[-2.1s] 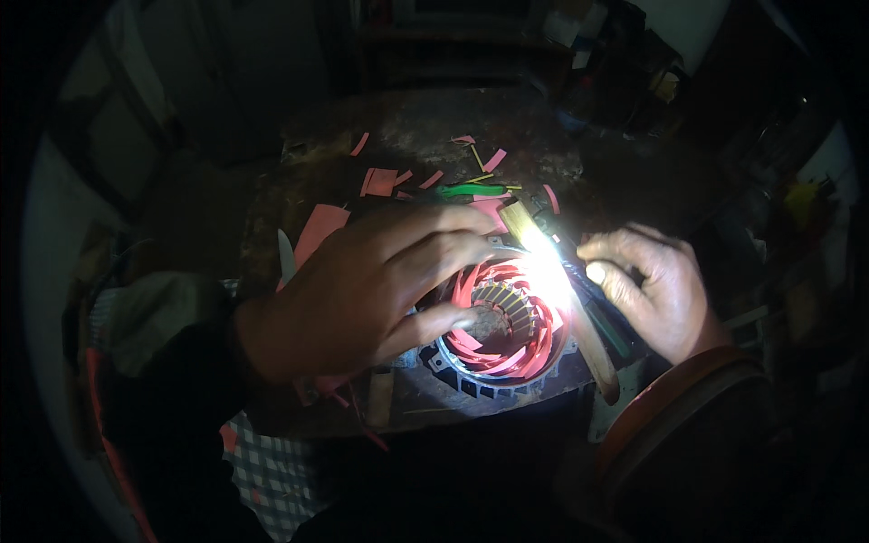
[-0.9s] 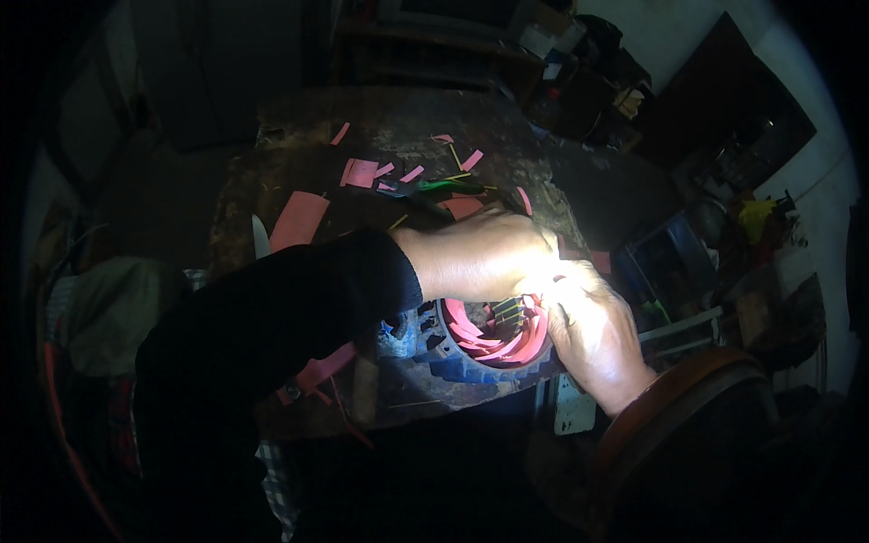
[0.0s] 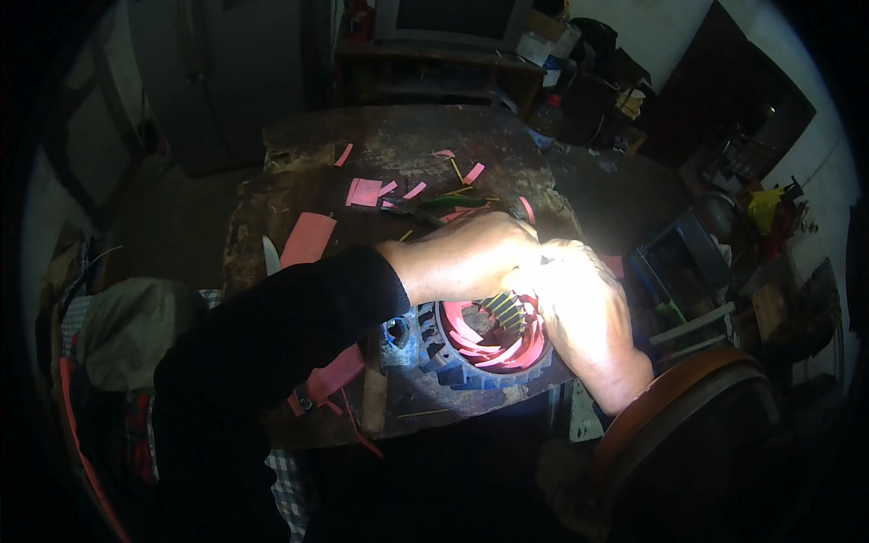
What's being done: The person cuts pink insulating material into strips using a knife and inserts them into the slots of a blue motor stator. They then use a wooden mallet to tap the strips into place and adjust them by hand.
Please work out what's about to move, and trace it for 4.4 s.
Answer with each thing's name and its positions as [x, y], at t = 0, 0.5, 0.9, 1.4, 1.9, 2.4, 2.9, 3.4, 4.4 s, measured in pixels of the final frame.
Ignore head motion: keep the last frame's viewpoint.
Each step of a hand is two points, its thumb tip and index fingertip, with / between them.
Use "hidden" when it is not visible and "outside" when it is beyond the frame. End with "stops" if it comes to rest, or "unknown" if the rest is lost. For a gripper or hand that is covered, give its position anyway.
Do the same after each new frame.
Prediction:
left hand: [527, 278]/[521, 270] [529, 281]/[532, 275] [520, 251]/[518, 244] [501, 262]/[498, 257] [504, 260]/[501, 255] [479, 257]/[472, 254] [473, 266]/[466, 246] [446, 264]/[441, 213] [515, 278]/[521, 262]
right hand: [543, 286]/[536, 269] [548, 297]/[538, 282] [550, 274]/[543, 258] [528, 276]/[518, 267] [526, 279]/[517, 265] [509, 280]/[498, 268] [519, 260]/[505, 239] [545, 248]/[502, 242] [530, 295]/[527, 279]

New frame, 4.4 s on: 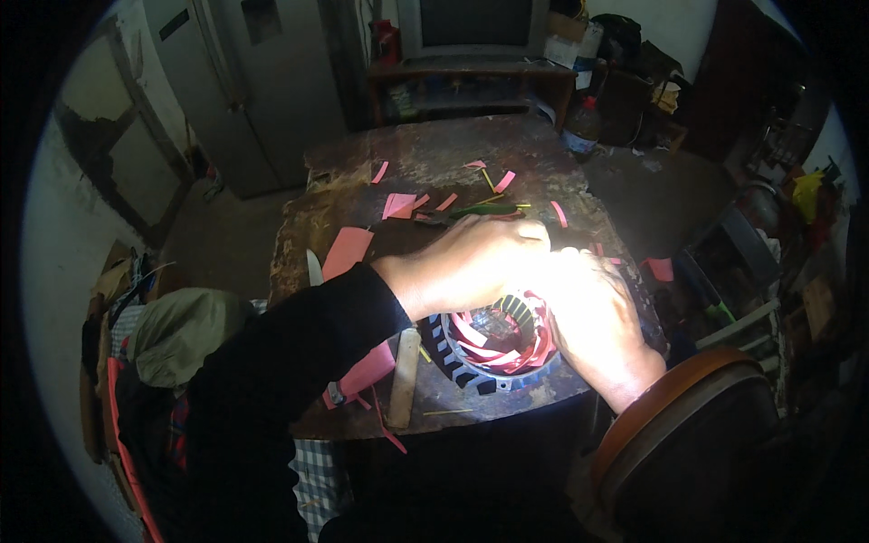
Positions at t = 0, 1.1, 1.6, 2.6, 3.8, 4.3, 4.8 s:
left hand: [533, 279]/[539, 263] [524, 280]/[525, 270] [507, 268]/[498, 258] [499, 270]/[496, 267] [498, 264]/[496, 257] [517, 260]/[510, 252] [519, 262]/[523, 247]
right hand: [546, 295]/[544, 280] [542, 282]/[534, 270] [547, 266]/[541, 252] [532, 283]/[530, 274] [537, 263]/[532, 241] [531, 266]/[529, 255] [528, 276]/[515, 264]

